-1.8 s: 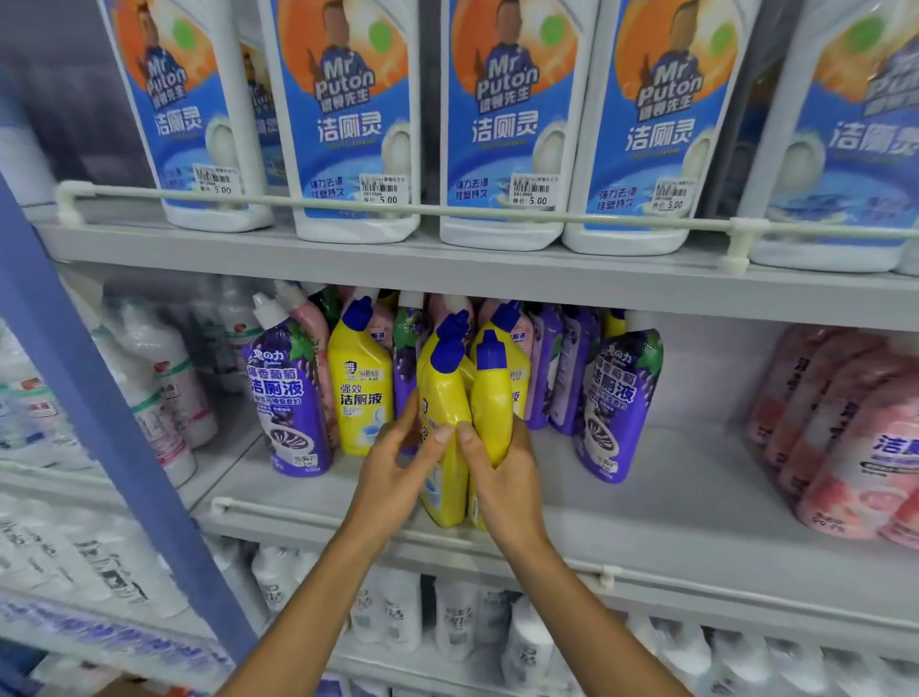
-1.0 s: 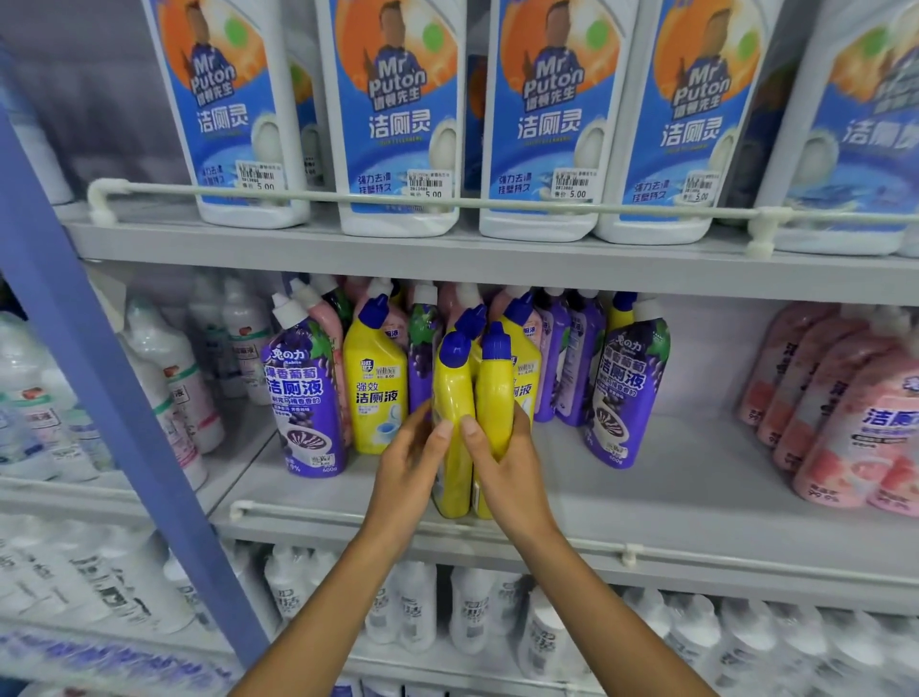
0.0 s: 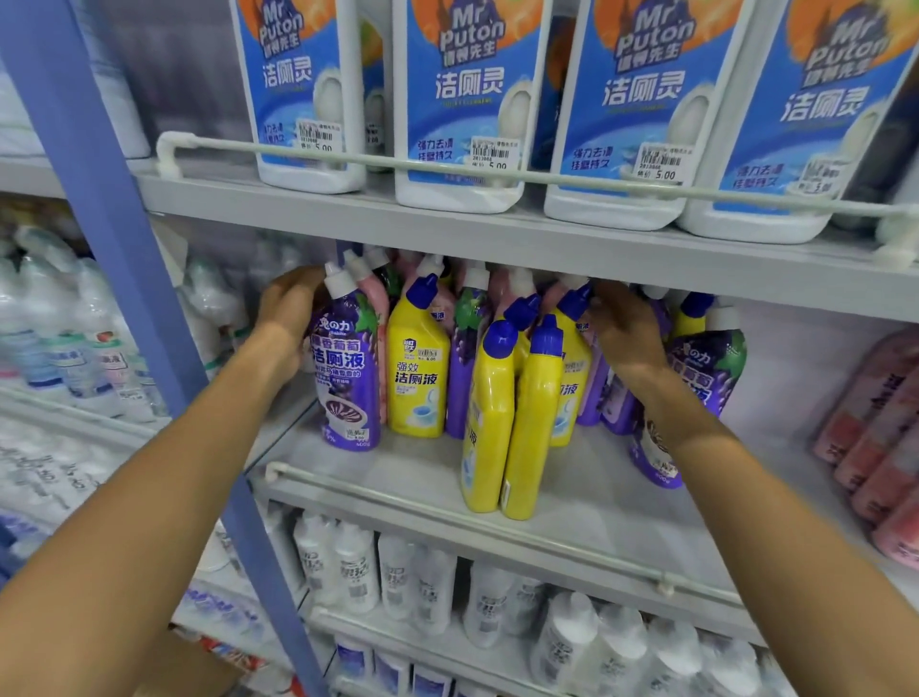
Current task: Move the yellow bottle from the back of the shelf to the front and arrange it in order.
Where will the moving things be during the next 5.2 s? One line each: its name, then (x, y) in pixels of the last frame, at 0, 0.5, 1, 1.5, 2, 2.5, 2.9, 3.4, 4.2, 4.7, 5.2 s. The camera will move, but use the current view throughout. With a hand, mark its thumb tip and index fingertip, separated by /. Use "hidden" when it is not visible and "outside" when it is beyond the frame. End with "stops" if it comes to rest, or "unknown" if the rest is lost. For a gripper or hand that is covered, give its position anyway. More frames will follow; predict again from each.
pink bottle with white cap: (372, 323) (373, 327) (361, 295) (298, 349) (295, 352) (291, 353) (287, 362) (267, 355) (684, 470) outside outside
pink bottle with white cap: hidden hidden hidden (591, 354) (600, 370) (609, 384) (621, 398) (650, 420) outside outside outside
left hand: (325, 272)/(334, 277) (343, 291)/(348, 288) (357, 291)/(355, 292) (315, 273)/(294, 283) (307, 329)/(300, 332) (311, 346)/(296, 348) (309, 366)/(293, 363) (291, 366)/(274, 353) (696, 512)/(672, 454) outside outside
right hand: (594, 306)/(586, 295) (576, 322)/(580, 319) (578, 313)/(584, 313) (580, 312)/(588, 314) (598, 327)/(617, 326) (612, 346)/(629, 369) (598, 378)/(625, 378) (623, 403)/(644, 397) (904, 496)/(901, 477) outside outside

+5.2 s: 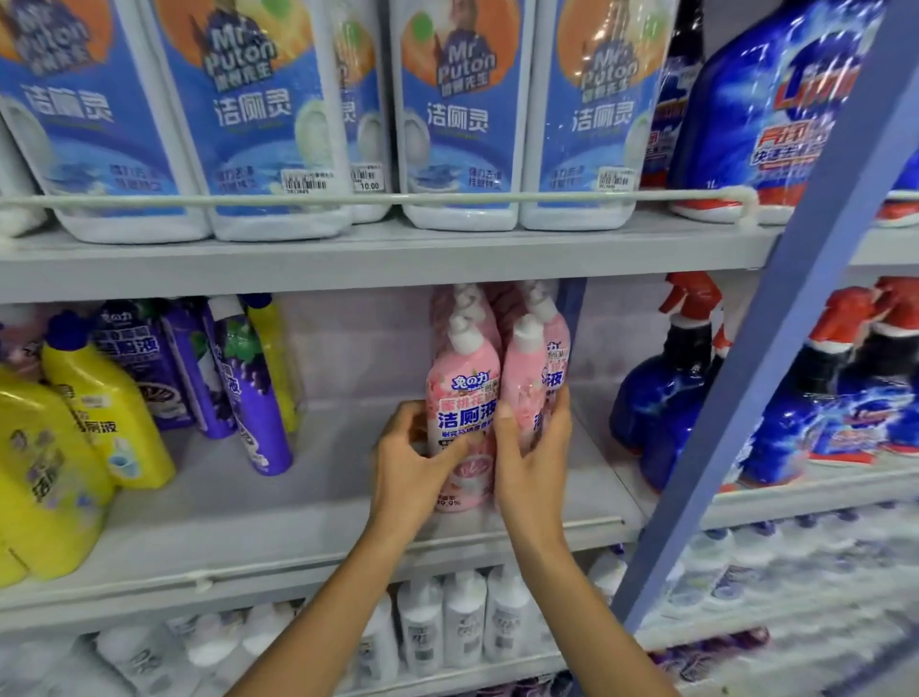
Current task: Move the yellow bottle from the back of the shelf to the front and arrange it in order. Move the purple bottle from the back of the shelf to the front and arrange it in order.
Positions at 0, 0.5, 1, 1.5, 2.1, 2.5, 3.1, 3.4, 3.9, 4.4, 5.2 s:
yellow bottle with blue cap: (6, 546) (6, 546) (6, 546) (6, 546) (6, 546) (6, 546) (6, 546) (6, 546) (6, 546) outside outside
yellow bottle with blue cap: (36, 474) (36, 474) (36, 474) (36, 474) (36, 474) (36, 474) (36, 474) (36, 474) (36, 474) (36, 474) outside
pink bottle with white cap: (523, 402) (542, 412) (546, 404) (548, 402) (548, 399) (548, 400) (547, 402) (547, 402) (547, 402) hidden hidden
left hand: (478, 436)/(444, 413) (467, 438)/(450, 408) (478, 438)/(465, 417) (481, 441)/(466, 420) (491, 461)/(463, 441) (486, 467)/(464, 444) (387, 428)/(370, 414) (234, 483)/(232, 444) outside outside outside
right hand: (501, 402)/(555, 376) (495, 411)/(570, 391) (526, 398)/(559, 373) (530, 402)/(564, 377) (523, 421)/(554, 391) (524, 422)/(553, 389) (599, 432)/(569, 417) (534, 476)/(522, 448) (174, 476)/(161, 461) outside/(6, 378) outside

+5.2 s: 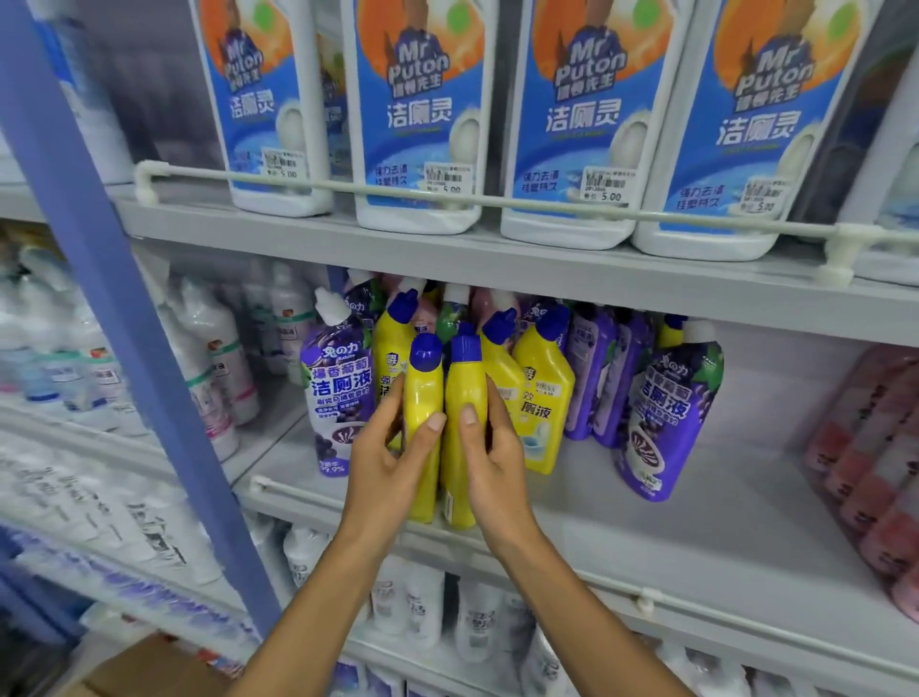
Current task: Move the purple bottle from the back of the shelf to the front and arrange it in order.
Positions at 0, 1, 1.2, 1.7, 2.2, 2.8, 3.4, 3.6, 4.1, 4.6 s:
yellow bottle with blue cap: (422, 428) (348, 407) stops
yellow bottle with blue cap: (462, 427) (390, 403) stops
purple bottle with white cap: (339, 388) (339, 388) (339, 388) (332, 366) (328, 374) (323, 378) (318, 382) (310, 381) (316, 374) (590, 424)
purple bottle with white cap: (451, 319) (451, 319) (451, 319) (451, 319) (438, 386) (435, 395) (445, 405) (456, 405) (548, 420) (733, 456)
left hand: (438, 418)/(422, 376) (356, 391)/(335, 358) (350, 391)/(333, 357) (326, 340)/(322, 328) (320, 346)/(307, 329) (312, 349)/(304, 350) (321, 403)/(307, 380) (314, 407)/(299, 383) (325, 425)/(302, 379) (627, 478)/(604, 430)
right hand: (467, 404)/(473, 365) (381, 381)/(400, 350) (375, 381)/(397, 352) (387, 377)/(405, 351) (426, 315)/(465, 294) (432, 353)/(457, 323) (412, 411)/(462, 384) (419, 421)/(461, 405) (506, 441)/(535, 414) (687, 477)/(714, 455)

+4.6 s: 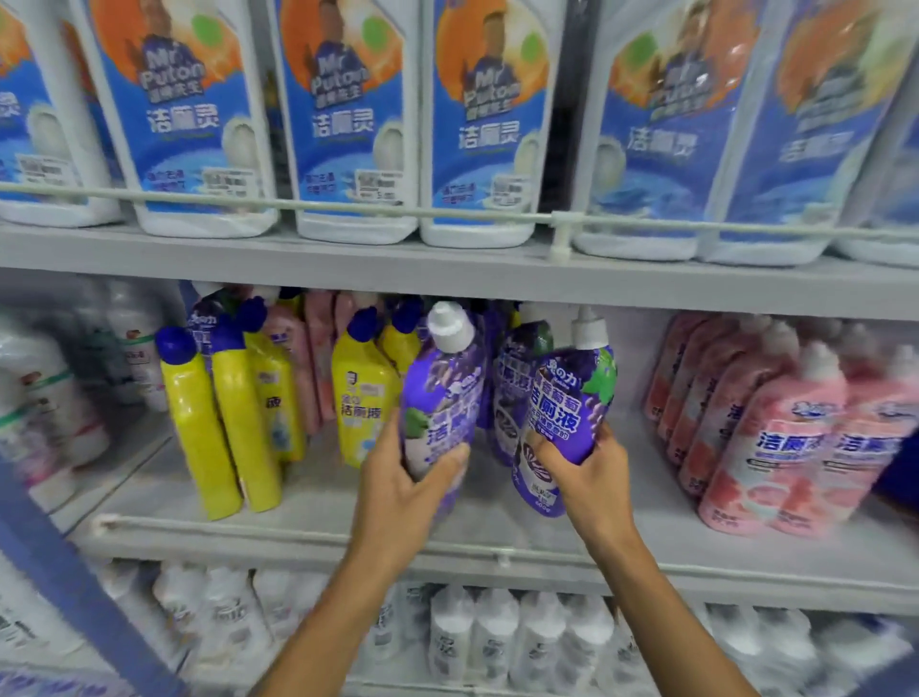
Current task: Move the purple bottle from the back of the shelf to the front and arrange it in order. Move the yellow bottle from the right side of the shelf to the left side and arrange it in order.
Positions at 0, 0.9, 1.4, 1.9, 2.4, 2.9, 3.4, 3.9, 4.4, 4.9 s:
yellow bottle with blue cap: (200, 427) (200, 427) (200, 427) (200, 427) (200, 427) (200, 427) (200, 427) (200, 427) (200, 427) (173, 419)
yellow bottle with blue cap: (246, 417) (246, 417) (246, 417) (246, 417) (246, 417) (246, 417) (246, 417) (246, 417) (246, 417) (218, 417)
purple bottle with white cap: (439, 407) (492, 392) (466, 392) (473, 402) (472, 392) stops
purple bottle with white cap: (566, 417) (568, 389) (538, 386) (542, 395) stops
yellow bottle with blue cap: (365, 391) (365, 391) (365, 391) (365, 391) (369, 392) (365, 409) (343, 418) (190, 407) (120, 417) (124, 409)
yellow bottle with blue cap: hidden hidden hidden hidden (554, 352) (594, 392) (606, 420) (431, 414) (277, 405) (240, 403)
left hand: (464, 449)/(441, 408) (523, 426)/(488, 402) (494, 423)/(466, 405) (480, 393)/(464, 391) (406, 379)/(346, 351) (396, 405)/(351, 359) (378, 411)/(348, 387) (254, 415)/(214, 369) (163, 403)/(135, 388) (128, 370)/(145, 359)
right hand: (528, 441)/(551, 419) (540, 411)/(567, 397) (522, 412)/(543, 398) (575, 347)/(555, 355) (529, 330)/(521, 331) (575, 366)/(581, 357) (584, 412)/(596, 399) (398, 422)/(422, 386) (256, 386)/(276, 378) (225, 386)/(259, 370)

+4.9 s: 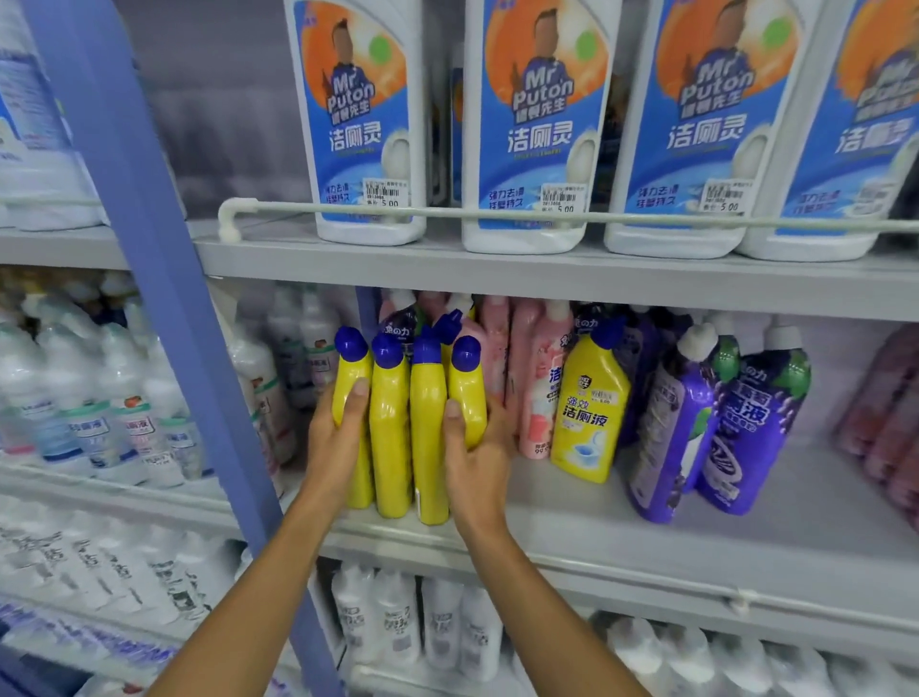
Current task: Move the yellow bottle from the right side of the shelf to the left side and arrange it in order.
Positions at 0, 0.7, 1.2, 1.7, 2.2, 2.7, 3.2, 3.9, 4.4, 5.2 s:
pink bottle with white cap: (546, 381) (546, 381) (542, 387) (544, 394) (602, 439) (614, 450) (626, 461) (635, 465) (719, 447) outside
pink bottle with white cap: (521, 359) (521, 359) (521, 359) (521, 359) (521, 359) (521, 359) (532, 378) (528, 405) (574, 409) (828, 480)
left hand: (361, 380)/(366, 370) (360, 379)/(359, 378) (359, 389)/(354, 390) (357, 392)/(354, 394) (359, 396)/(358, 395) (587, 366)/(547, 326) (580, 330)/(557, 322) (574, 372)/(529, 356) (659, 423)/(630, 387) (916, 509)/(877, 463)
right hand: (457, 399)/(471, 384) (453, 409)/(467, 383) (543, 325)/(566, 314) (520, 367)/(557, 358) (594, 421)/(618, 400) (626, 440)/(637, 411) (663, 461)/(671, 433) (653, 461)/(675, 400) (766, 453)/(782, 416) outside

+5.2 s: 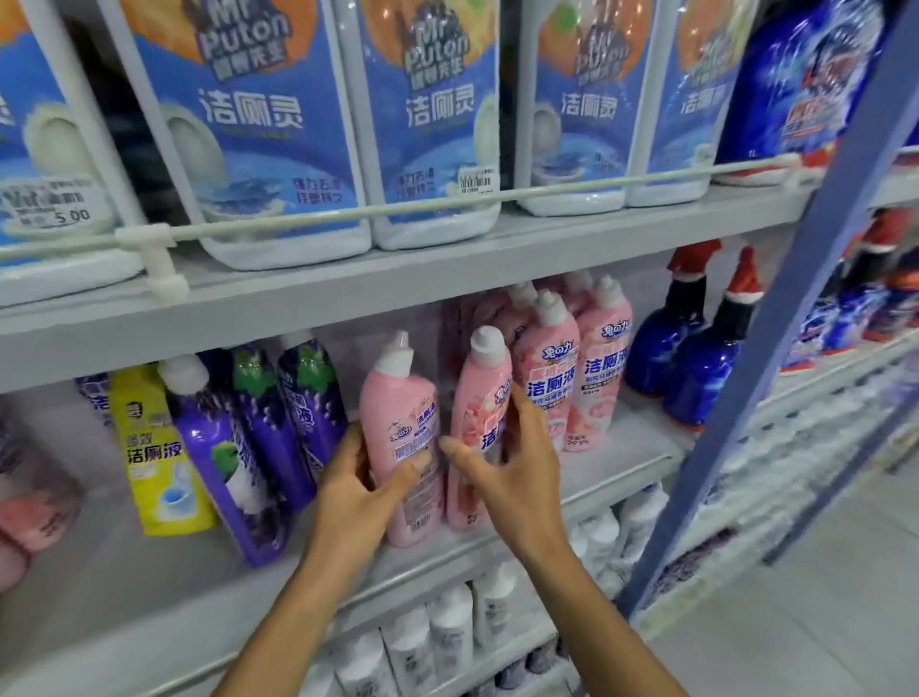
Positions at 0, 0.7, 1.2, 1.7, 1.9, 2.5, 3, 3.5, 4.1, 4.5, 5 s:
pink bottle with white cap: (544, 371) (544, 371) (544, 371) (544, 371) (544, 371) (544, 371) (544, 371) (544, 371) (544, 371) (535, 331) (526, 333)
pink bottle with white cap: (599, 364) (599, 364) (599, 364) (599, 364) (599, 364) (599, 364) (599, 364) (599, 364) (599, 364) (590, 313) (592, 317)
pink bottle with white cap: (478, 427) (617, 392) (615, 389) (613, 388) (614, 387) (617, 385) (613, 387) (615, 383) (618, 389) stops
pink bottle with white cap: (402, 443) (492, 424) (477, 414) (511, 412) (517, 413) (551, 404) (553, 406) (558, 405) (568, 408) stops
left hand: (423, 461)/(398, 428) (513, 446)/(496, 415) (531, 430)/(468, 403) (585, 431)/(499, 402) (568, 446)/(512, 409) (596, 436)/(549, 412) (599, 438)/(549, 408) (604, 434)/(551, 402) (591, 391)/(549, 351) (539, 323)/(549, 325) (536, 332)/(535, 332)
right hand: (445, 438)/(500, 378) (588, 391)/(652, 356) (609, 401)/(650, 353) (614, 400)/(642, 355) (616, 403)/(644, 358) (614, 398)/(653, 357) (617, 400)/(640, 358) (630, 398)/(636, 361) (654, 357)/(646, 330) (623, 295)/(613, 297) (625, 300)/(617, 301)

